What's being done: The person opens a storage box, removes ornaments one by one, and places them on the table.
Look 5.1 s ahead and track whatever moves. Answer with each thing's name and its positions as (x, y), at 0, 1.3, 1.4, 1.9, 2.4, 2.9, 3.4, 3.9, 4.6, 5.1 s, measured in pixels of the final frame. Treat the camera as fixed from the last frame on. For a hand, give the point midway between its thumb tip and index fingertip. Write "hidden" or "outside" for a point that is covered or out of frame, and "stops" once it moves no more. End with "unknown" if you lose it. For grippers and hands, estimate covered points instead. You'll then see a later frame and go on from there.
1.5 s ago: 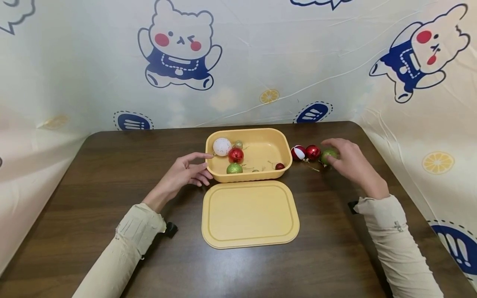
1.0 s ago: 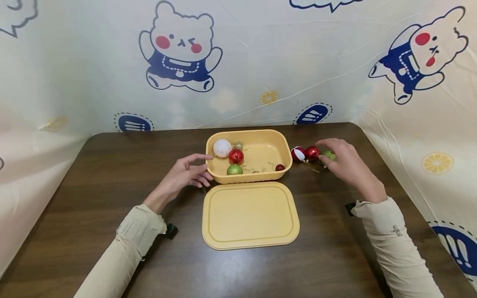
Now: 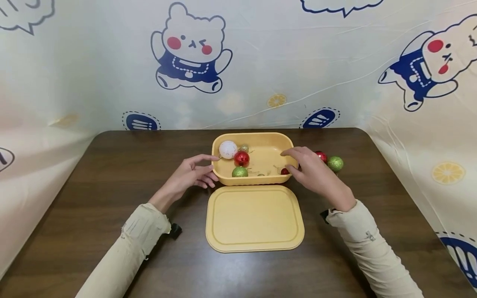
green glitter ball ornament: (240, 173) (240, 173) (240, 173) (236, 173) (238, 170) (248, 158) (255, 150) (262, 149) (284, 151) (305, 154)
right hand: (277, 161) (231, 164) (230, 165) (227, 172) (229, 166) (240, 157) (248, 148) (256, 144) (276, 148) (300, 153)

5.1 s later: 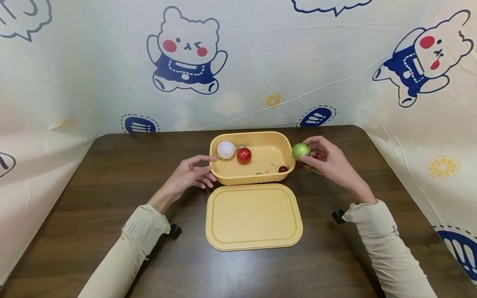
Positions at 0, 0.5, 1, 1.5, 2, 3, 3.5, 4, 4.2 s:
green glitter ball ornament: (301, 152) (311, 164) (310, 168) stops
right hand: (296, 151) (304, 161) (304, 164) (303, 165) (304, 164) (302, 162) (288, 158) (269, 155) (261, 154)

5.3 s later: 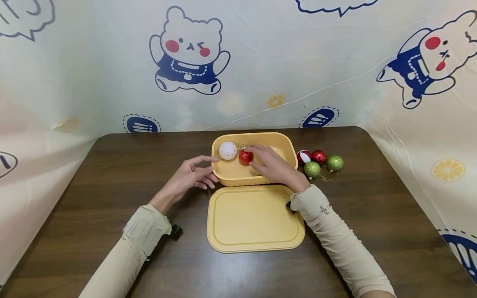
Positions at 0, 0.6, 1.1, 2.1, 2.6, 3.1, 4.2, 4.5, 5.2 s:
shiny red ball ornament: (246, 156) (243, 161) (243, 162) (248, 157) (254, 151) (263, 145) (280, 147) (288, 145) (320, 151)
right hand: (240, 156) (239, 159) (237, 163) (242, 154) (250, 147) (258, 138) (271, 143) (281, 141) (313, 147)

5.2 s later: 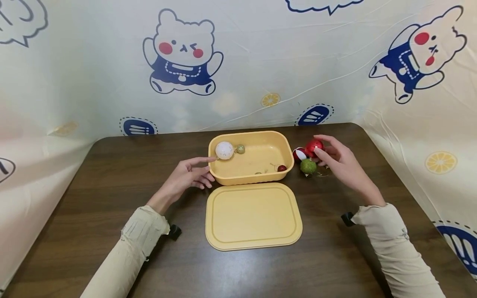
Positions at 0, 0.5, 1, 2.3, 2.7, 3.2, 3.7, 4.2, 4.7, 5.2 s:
shiny red ball ornament: (315, 148) (324, 160) (325, 166) (319, 176) (320, 171) (319, 180) (319, 178) (319, 170) stops
right hand: (308, 144) (318, 157) (320, 163) (312, 171) (315, 166) (312, 171) (313, 173) (313, 168) (314, 166) (320, 164)

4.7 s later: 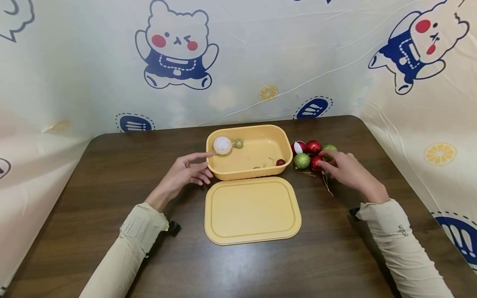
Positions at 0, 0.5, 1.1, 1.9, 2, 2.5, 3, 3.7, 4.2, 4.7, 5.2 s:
white ball ornament: (222, 146) (222, 146) (222, 146) (222, 146) (222, 146) (221, 147) (222, 153) (224, 153) (229, 151) (238, 146) (248, 145)
right hand: (313, 160) (318, 158) (292, 149) (236, 143) (229, 144) (214, 149) (213, 154) (214, 151) (218, 149) (228, 143) (238, 143)

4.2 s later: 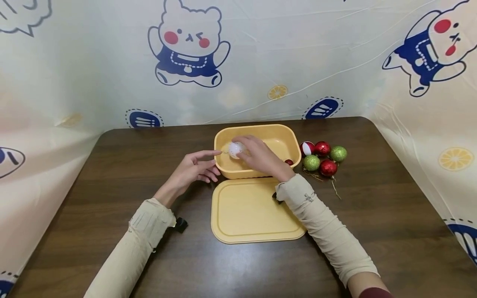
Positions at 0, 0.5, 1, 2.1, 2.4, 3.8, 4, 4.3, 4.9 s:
white ball ornament: (237, 150) (247, 145) (256, 144) (286, 141) (297, 144) (355, 149) (356, 154) (351, 165) (347, 165)
right hand: (227, 147) (237, 142) (247, 142) (278, 141) (289, 143) (349, 145) (350, 151) (344, 163) (340, 161)

